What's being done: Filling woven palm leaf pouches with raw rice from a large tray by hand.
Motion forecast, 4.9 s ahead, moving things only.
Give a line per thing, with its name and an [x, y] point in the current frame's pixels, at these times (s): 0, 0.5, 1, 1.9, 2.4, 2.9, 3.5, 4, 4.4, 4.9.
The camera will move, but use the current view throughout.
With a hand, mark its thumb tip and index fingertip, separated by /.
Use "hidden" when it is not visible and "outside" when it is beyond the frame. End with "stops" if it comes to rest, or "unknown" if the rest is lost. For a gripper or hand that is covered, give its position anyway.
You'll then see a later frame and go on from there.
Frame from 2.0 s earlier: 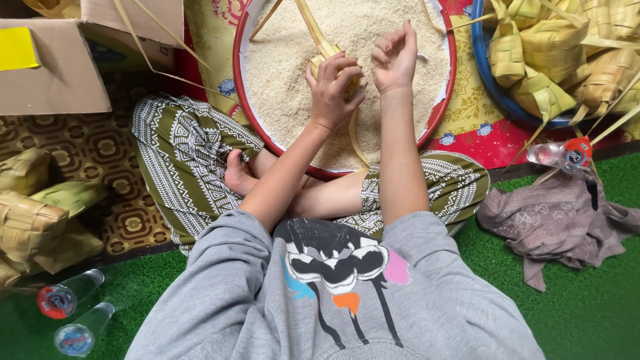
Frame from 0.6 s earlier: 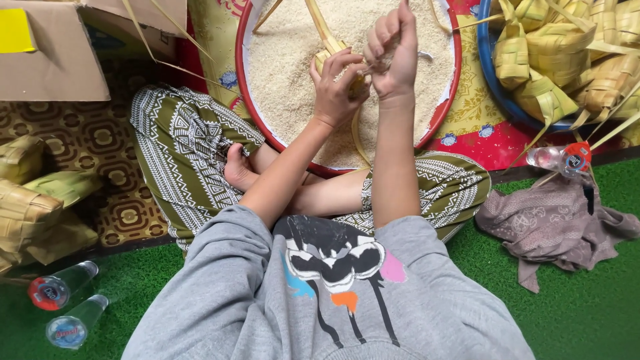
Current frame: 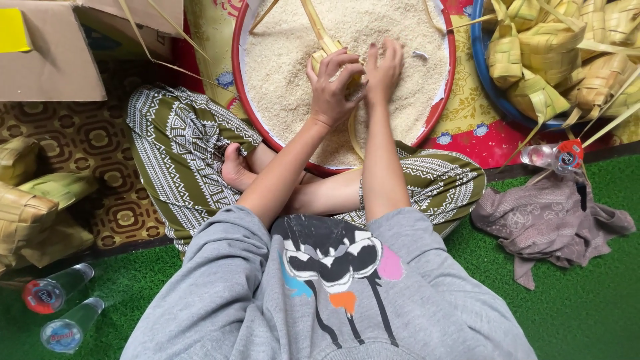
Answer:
left hand: [368, 85]/[364, 70] [367, 84]/[365, 71] [366, 86]/[364, 72] [367, 86]/[361, 67] [366, 87]/[363, 72] [367, 86]/[364, 70] [366, 86]/[364, 73] [364, 64]/[353, 50] [366, 74]/[351, 58] [362, 78]/[367, 58]
right hand: [374, 43]/[383, 37] [401, 18]/[398, 45] [393, 35]/[392, 34] [381, 7]/[373, 26] [379, 44]/[384, 42] [382, 29]/[373, 44] [384, 25]/[390, 18] [366, 57]/[368, 66] [383, 13]/[373, 30] [373, 37]/[383, 17]

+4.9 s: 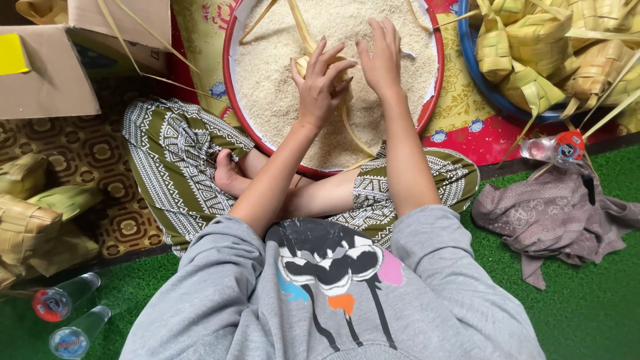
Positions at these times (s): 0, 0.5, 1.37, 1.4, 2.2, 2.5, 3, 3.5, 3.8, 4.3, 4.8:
right hand: [359, 42]/[368, 22] [350, 64]/[350, 61] [367, 43]/[373, 54] [366, 54]/[374, 63] [367, 6]/[355, 26] [362, 8]/[345, 15] [356, 53]/[359, 66] [363, 7]/[351, 19] [370, 7]/[358, 15] [356, 45]/[345, 56] [365, 6]/[352, 18]

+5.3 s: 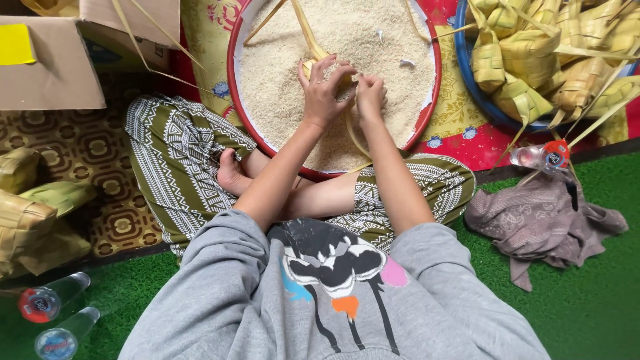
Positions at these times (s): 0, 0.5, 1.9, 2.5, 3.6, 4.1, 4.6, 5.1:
right hand: [363, 74]/[364, 77] [389, 34]/[378, 47] [380, 23]/[366, 25] [381, 45]/[380, 41] [381, 32]/[378, 28] [369, 48]/[366, 62] [375, 19]/[363, 36] [357, 52]/[360, 61]

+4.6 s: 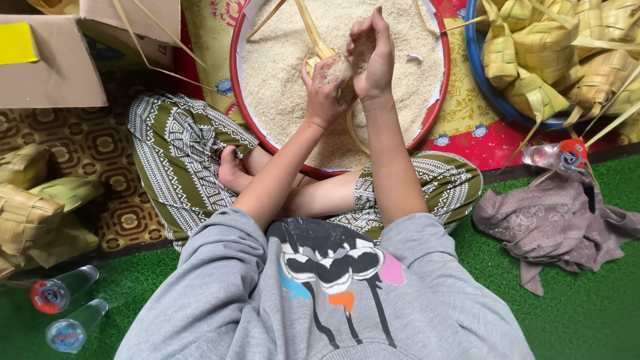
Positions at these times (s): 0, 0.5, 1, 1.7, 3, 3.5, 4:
woven palm leaf pouch: [330, 76] [330, 73] [329, 76] [331, 75] [331, 75] [337, 87] [333, 75]
left hand: [363, 90]/[353, 67] [363, 90]/[357, 70] [361, 91]/[355, 66] [362, 92]/[357, 70] [359, 90]/[359, 68] [362, 65]/[358, 61] [325, 26]/[308, 33]
right hand: [374, 14]/[363, 32] [360, 48]/[363, 57] [375, 15]/[368, 30] [360, 56]/[367, 59] [363, 59]/[364, 59] [352, 109]/[361, 96] [353, 97]/[360, 89]

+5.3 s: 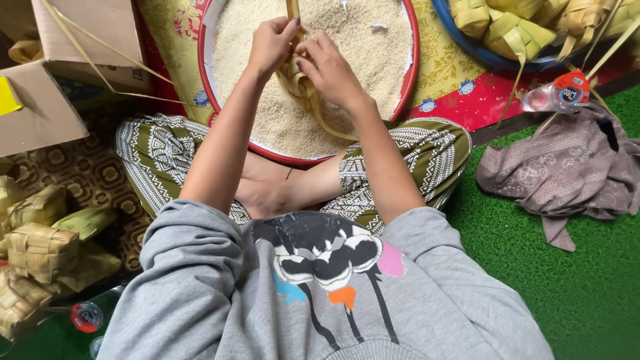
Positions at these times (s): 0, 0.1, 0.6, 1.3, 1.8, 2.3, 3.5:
woven palm leaf pouch: [299, 73] [299, 71] [300, 70] [295, 53] [295, 53] [299, 58] [298, 60]
left hand: [300, 18]/[306, 33] [298, 14]/[304, 27] [284, 11]/[293, 13] outside/[277, 19] outside/[270, 10] [283, 29]/[284, 31] [276, 23]/[274, 13]
right hand: [298, 59]/[299, 56] [297, 60]/[302, 59] [299, 63]/[306, 69] [309, 53]/[320, 46] [310, 54]/[314, 53] [320, 58]/[306, 48] [307, 49]/[314, 52]

